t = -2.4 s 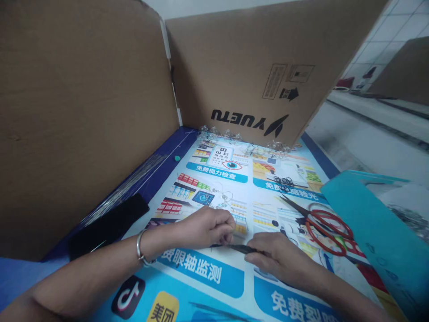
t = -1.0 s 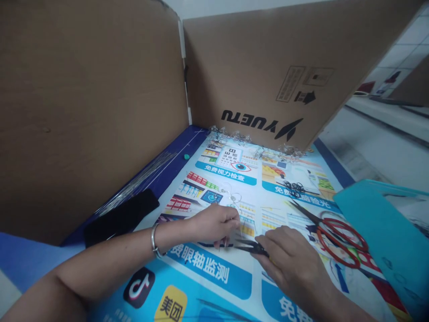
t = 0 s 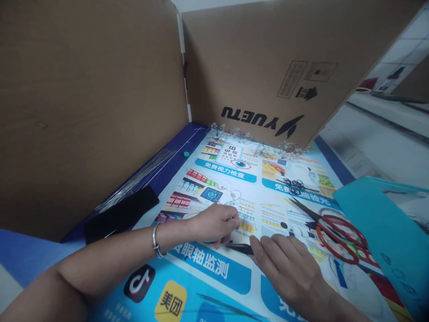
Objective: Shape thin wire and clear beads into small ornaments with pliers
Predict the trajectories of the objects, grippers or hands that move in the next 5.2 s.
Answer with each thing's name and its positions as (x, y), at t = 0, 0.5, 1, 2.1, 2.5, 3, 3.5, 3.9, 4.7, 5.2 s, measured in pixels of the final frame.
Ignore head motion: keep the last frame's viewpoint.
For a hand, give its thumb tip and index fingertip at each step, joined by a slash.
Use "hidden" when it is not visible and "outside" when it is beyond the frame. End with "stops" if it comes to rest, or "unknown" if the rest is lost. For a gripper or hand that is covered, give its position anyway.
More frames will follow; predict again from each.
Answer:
dark needle-nose pliers: (247, 249) (245, 249) (247, 251) (247, 265) (256, 245) (251, 243) (249, 245) (253, 235) (264, 202) (260, 200)
looped wire ornament with clear beads: (231, 221) (231, 221) (232, 222) (230, 218) (229, 214) (227, 214) (226, 213) (229, 212) (219, 212) (221, 213)
left hand: (239, 222)/(235, 231) (237, 223)/(234, 233) (242, 222)/(236, 233) (239, 238)/(237, 238) (227, 229)/(230, 229) (227, 232)/(232, 231) (225, 234)/(232, 234) (235, 226)/(238, 220) (224, 188)/(227, 179) (226, 195)/(229, 189)
right hand: (263, 254)/(249, 243) (263, 255)/(248, 243) (251, 257)/(250, 250) (247, 272)/(264, 287) (256, 249)/(260, 259) (253, 248)/(257, 257) (249, 250)/(250, 256) (253, 240)/(259, 252) (263, 204)/(270, 221) (259, 203)/(263, 213)

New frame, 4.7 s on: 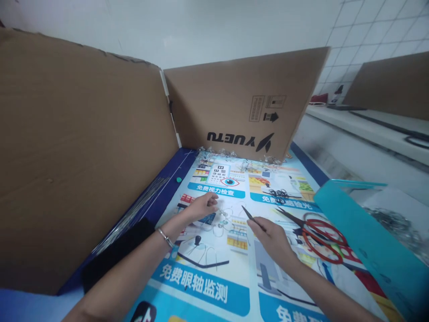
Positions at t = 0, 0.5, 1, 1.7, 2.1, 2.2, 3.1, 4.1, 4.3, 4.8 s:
dark needle-nose pliers: (251, 217) (248, 216) (246, 217) (245, 222) (245, 223) (244, 223) (235, 217) stops
looped wire ornament with clear beads: (214, 234) (216, 234) (216, 236) (215, 237) (215, 238) (215, 238) (215, 238) (216, 239) (216, 239) (216, 243)
left hand: (216, 210)/(218, 200) (219, 215)/(221, 209) (213, 215)/(224, 215) (219, 224)/(227, 219) (213, 223)/(220, 210) (210, 222)/(214, 210) (209, 222)/(209, 224) (217, 224)/(216, 223) (216, 216)/(215, 225) (216, 224)/(214, 229)
right hand: (249, 221)/(259, 235) (247, 219)/(253, 229) (245, 222)/(248, 226) (246, 227)/(248, 228) (245, 228)/(248, 228) (245, 228)/(247, 227) (236, 221)/(240, 220) (238, 221)/(240, 220) stops

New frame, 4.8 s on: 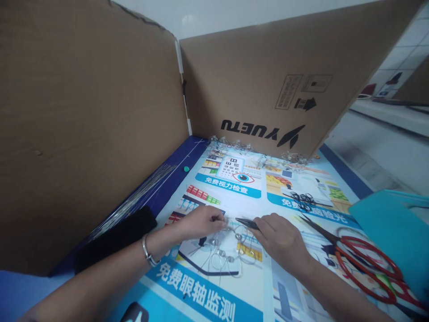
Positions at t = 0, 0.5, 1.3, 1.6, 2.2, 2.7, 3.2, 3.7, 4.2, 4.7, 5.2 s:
dark needle-nose pliers: (251, 224) (251, 227) (249, 231) (249, 231) (249, 229) (249, 229) (250, 229) (244, 239) (240, 236) (237, 232) (238, 231)
left hand: (225, 224)/(222, 229) (223, 221)/(223, 225) (223, 221)/(223, 225) (222, 221)/(223, 226) (224, 225)/(225, 228) (228, 228)/(227, 230) (227, 227)/(227, 230) (226, 224)/(225, 228) (224, 222)/(226, 227) (224, 219)/(227, 221) (227, 219)/(229, 223)
right hand: (253, 229)/(255, 226) (253, 231)/(256, 229) (251, 234)/(254, 231) (251, 236)/(256, 235) (250, 233)/(255, 233) (250, 232)/(257, 236) (251, 232)/(257, 234) (245, 245)/(250, 242) (248, 240)/(250, 239) (250, 239)/(249, 238) (243, 237)/(246, 236)

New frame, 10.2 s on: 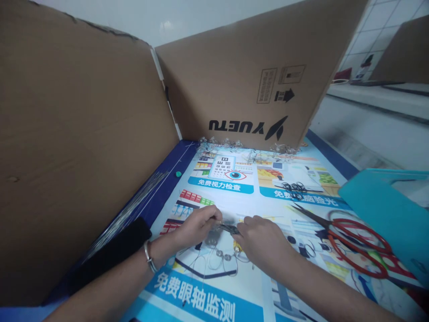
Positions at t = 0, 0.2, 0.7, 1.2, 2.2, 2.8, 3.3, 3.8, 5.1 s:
dark needle-nose pliers: (233, 230) (233, 230) (232, 230) (233, 229) (233, 230) (233, 229) (251, 243) stops
left hand: (213, 220)/(219, 224) (213, 220)/(219, 225) (213, 220)/(219, 225) (214, 221)/(219, 225) (214, 220)/(220, 226) (215, 220)/(219, 224) (218, 220)/(218, 224) (218, 219)/(219, 223) (225, 216)/(229, 220)
right hand: (238, 232)/(244, 238) (238, 233)/(243, 238) (237, 233)/(243, 238) (237, 234)/(243, 239) (237, 234)/(243, 238) (238, 234)/(243, 238) (257, 247)/(262, 250) (257, 246)/(261, 250) (256, 245)/(260, 248)

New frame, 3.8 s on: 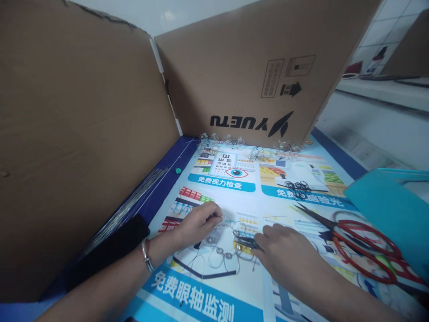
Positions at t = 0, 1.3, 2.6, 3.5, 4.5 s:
left hand: (218, 218)/(219, 222) (226, 216)/(230, 220) (231, 218)/(238, 221) (228, 217)/(232, 220) (222, 214)/(225, 217)
right hand: (258, 247)/(262, 250) (257, 246)/(261, 248) (258, 246)/(259, 248) (253, 246)/(257, 248) (247, 244)/(252, 245)

